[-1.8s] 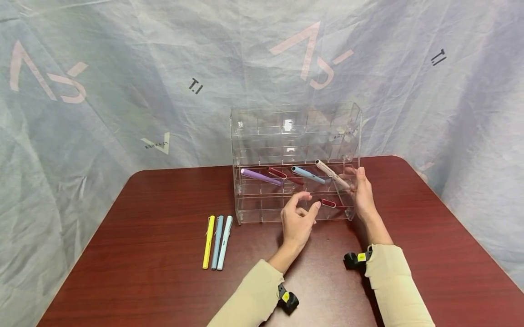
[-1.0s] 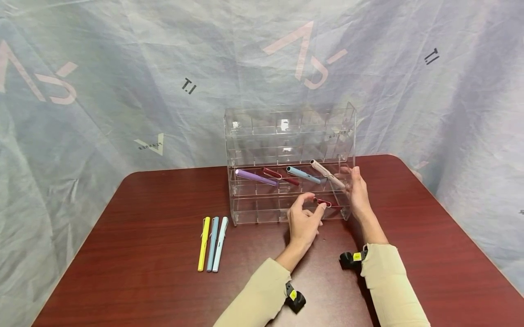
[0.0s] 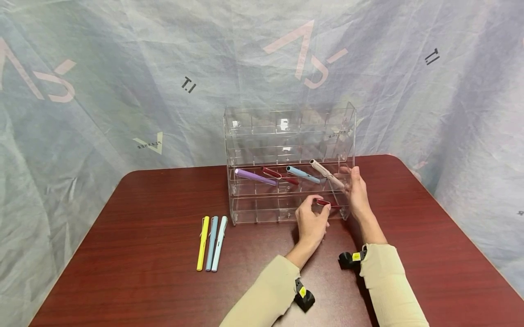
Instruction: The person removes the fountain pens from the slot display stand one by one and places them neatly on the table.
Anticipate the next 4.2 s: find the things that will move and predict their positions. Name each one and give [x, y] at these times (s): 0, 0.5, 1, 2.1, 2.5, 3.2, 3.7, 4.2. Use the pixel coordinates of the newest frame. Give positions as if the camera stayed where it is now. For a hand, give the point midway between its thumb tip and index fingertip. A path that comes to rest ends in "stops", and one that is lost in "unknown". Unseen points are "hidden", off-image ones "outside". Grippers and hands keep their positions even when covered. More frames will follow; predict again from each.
dark red fountain pen: [329, 204] [329, 204] [329, 204] [310, 196] [295, 195] [261, 193] [230, 192] [196, 190]
left hand: [329, 203] [329, 203] [328, 202] [310, 194] [293, 192] [260, 189] [227, 188] [192, 189]

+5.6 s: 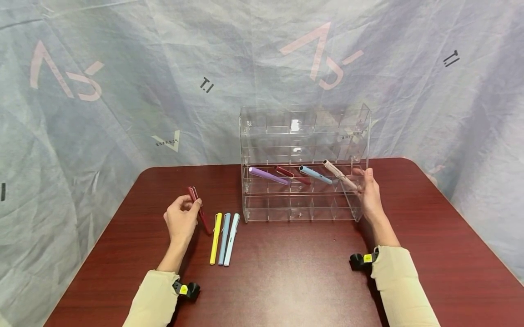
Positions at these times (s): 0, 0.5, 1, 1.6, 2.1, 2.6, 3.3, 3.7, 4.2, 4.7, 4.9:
dark red fountain pen: [200, 210] [203, 229] [205, 238] stops
left hand: [197, 199] [204, 216] [208, 227] [208, 225] [206, 200] [224, 179] [254, 174] [256, 174] [261, 172] [269, 172] [271, 172]

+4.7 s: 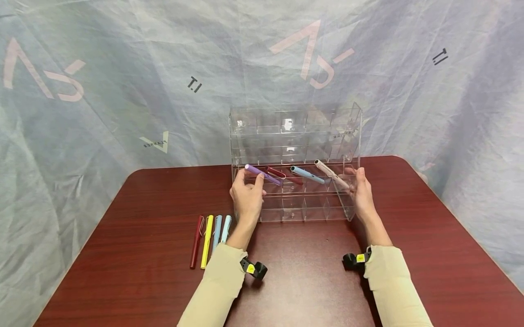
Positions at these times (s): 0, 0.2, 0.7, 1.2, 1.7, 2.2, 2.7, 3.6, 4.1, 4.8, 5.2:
purple fountain pen: [263, 175] [264, 175] [263, 175] [257, 173] [248, 171] [234, 167] [209, 169] [174, 187] [174, 205] [183, 229] [185, 237]
left hand: [260, 173] [263, 172] [264, 174] [258, 171] [248, 168] [234, 165] [209, 166] [174, 183] [173, 199] [185, 221] [187, 230]

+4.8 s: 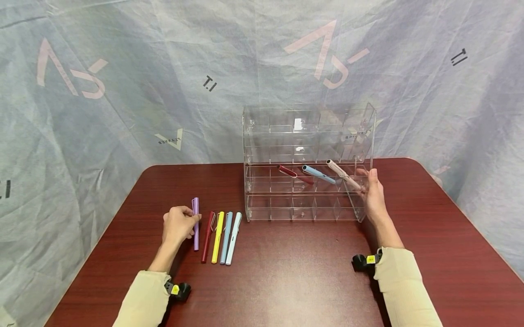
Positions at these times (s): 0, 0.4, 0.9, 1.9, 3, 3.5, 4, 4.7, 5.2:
purple fountain pen: [196, 224] [197, 231] [198, 236] stops
left hand: [197, 217] [199, 225] [201, 229] [202, 193] [252, 166] [271, 165] [279, 165] [291, 170] [297, 173]

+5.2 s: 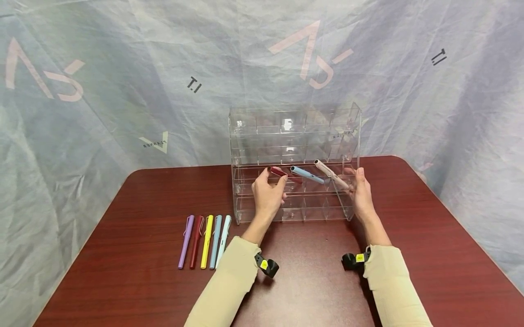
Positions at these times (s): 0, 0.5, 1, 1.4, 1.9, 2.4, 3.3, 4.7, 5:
dark red fountain pen: [285, 175] [285, 175] [277, 170] [266, 165] [246, 164] [218, 165] [169, 180] [170, 230] [173, 237]
left hand: [285, 174] [285, 172] [278, 168] [266, 162] [246, 160] [217, 159] [167, 174] [171, 215] [175, 223]

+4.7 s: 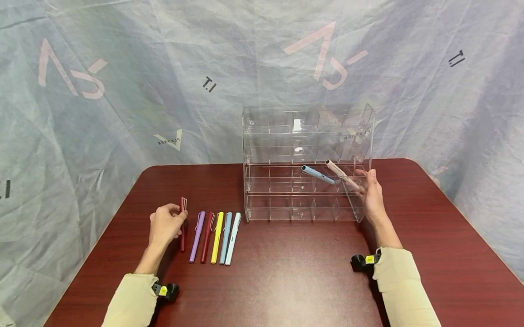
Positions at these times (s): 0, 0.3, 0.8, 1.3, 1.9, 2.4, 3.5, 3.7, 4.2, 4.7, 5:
dark red fountain pen: [183, 224] [185, 231] [186, 237] stops
left hand: [183, 211] [187, 218] [191, 226] [192, 226] [194, 204] [224, 180] [281, 173] [290, 173] [302, 173] [308, 173] [316, 174]

